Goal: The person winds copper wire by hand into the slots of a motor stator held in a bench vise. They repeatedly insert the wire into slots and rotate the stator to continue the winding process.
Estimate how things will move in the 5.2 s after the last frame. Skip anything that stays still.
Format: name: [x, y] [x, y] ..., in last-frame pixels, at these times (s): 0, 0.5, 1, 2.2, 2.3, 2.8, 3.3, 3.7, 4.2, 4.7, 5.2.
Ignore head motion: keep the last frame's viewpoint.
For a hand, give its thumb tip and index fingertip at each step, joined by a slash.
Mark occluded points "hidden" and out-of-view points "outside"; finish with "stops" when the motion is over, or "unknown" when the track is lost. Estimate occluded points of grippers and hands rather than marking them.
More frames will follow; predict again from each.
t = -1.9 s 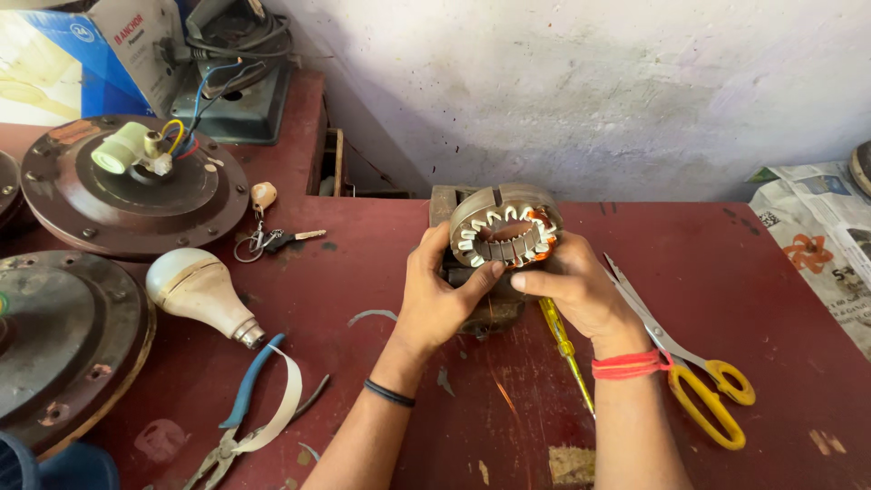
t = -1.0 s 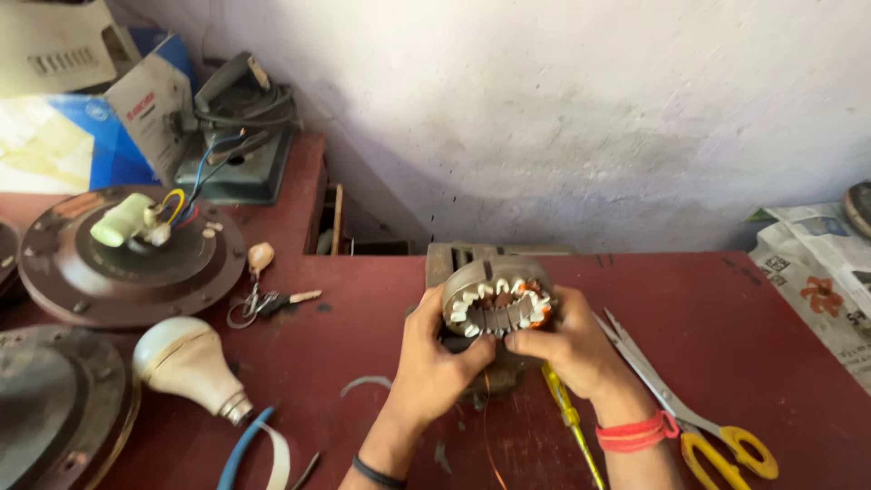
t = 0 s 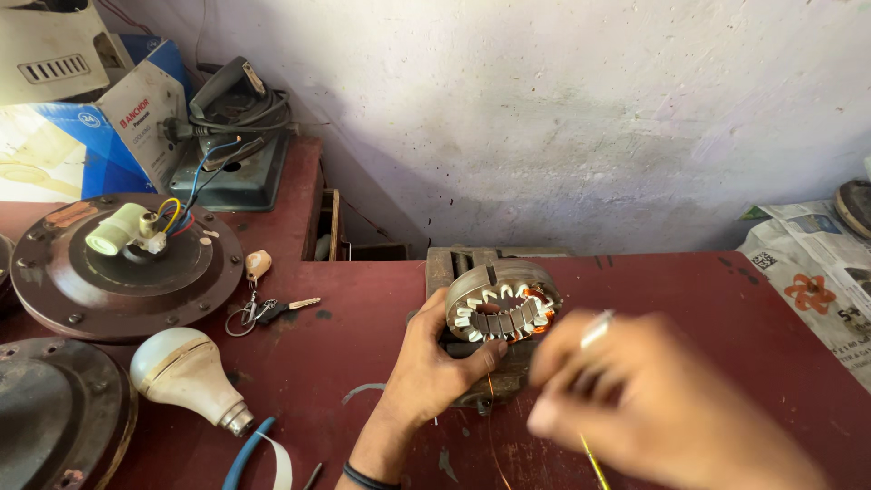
thin copper wire: [493, 438] [447, 445] hidden [449, 444] [446, 443] [451, 477] outside outside outside [492, 461] [495, 464]
left hand: [503, 348]/[494, 310] [501, 348]/[493, 313] [496, 347]/[489, 301] [499, 349]/[495, 313] [501, 348]/[495, 310] [500, 358]/[485, 299] [480, 328]/[439, 290] [493, 432]/[442, 418] outside [488, 362]/[484, 406] [503, 324]/[514, 373]
right hand: [553, 420]/[542, 387] outside unknown

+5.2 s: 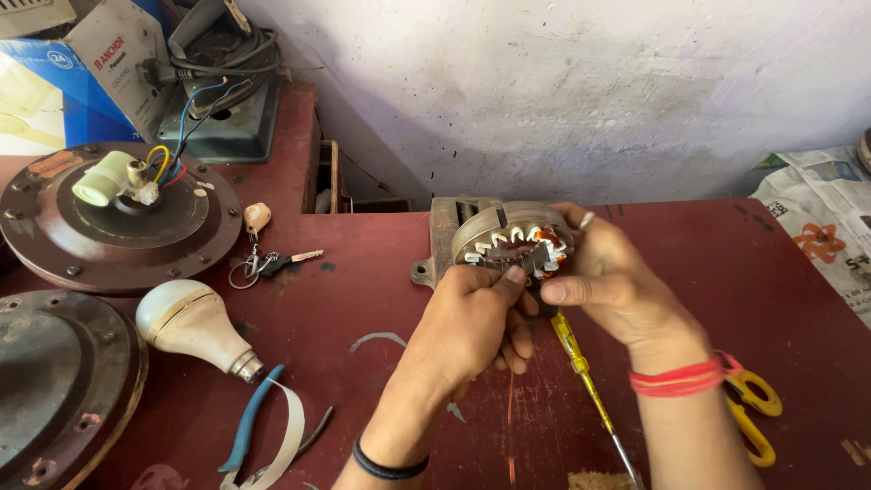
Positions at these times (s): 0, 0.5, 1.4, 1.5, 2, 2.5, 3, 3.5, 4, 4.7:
thin copper wire: [510, 402] [519, 395] [525, 395] [522, 394] [488, 388] [496, 401] [482, 405] [474, 423] stops
left hand: [519, 260]/[530, 312] [512, 281]/[519, 323] [518, 257]/[545, 299] [518, 256]/[546, 297] [510, 302]/[502, 345] [504, 295]/[507, 336] [502, 299]/[505, 342] [498, 301]/[495, 349] [498, 303]/[486, 355] [502, 316]/[482, 351]
right hand: [548, 289]/[528, 218] [533, 285]/[527, 244] [553, 272]/[533, 248] [553, 271]/[536, 248] [541, 280]/[530, 243] [533, 285]/[525, 240] [527, 290]/[519, 244] [520, 299]/[510, 252] [523, 292]/[504, 249] [521, 287]/[508, 241]

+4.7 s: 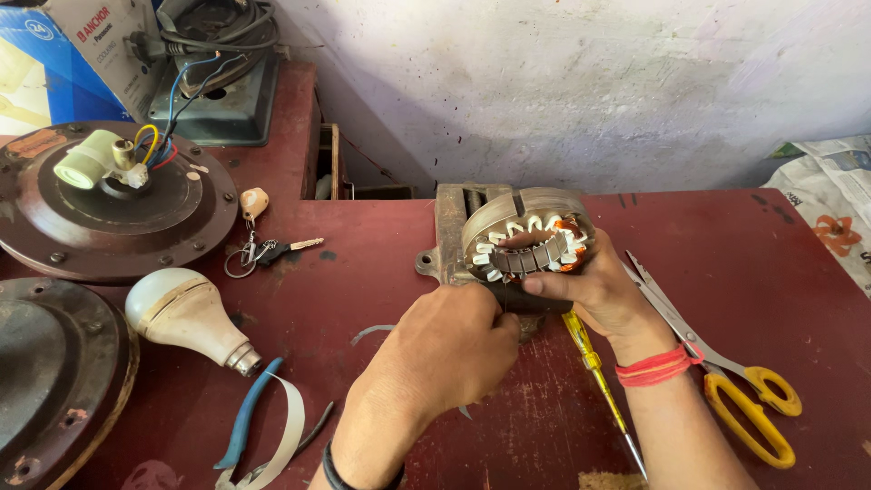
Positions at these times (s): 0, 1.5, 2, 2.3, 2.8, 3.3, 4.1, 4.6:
thin copper wire: [483, 436] [495, 404] [494, 404] [494, 400] [496, 398] [496, 395] [501, 339] [505, 385]
left hand: [509, 318]/[487, 354] [527, 285]/[518, 227] [513, 287]/[507, 235] [517, 289]/[517, 230] [519, 286]/[513, 232] [527, 288]/[516, 235] [537, 291]/[518, 240] [530, 290]/[511, 244]
right hand: [528, 287]/[515, 239] [543, 286]/[528, 238] [545, 288]/[531, 250] [545, 290]/[525, 248] [544, 283]/[527, 246] [529, 385]/[507, 342] [504, 468]/[501, 457] outside

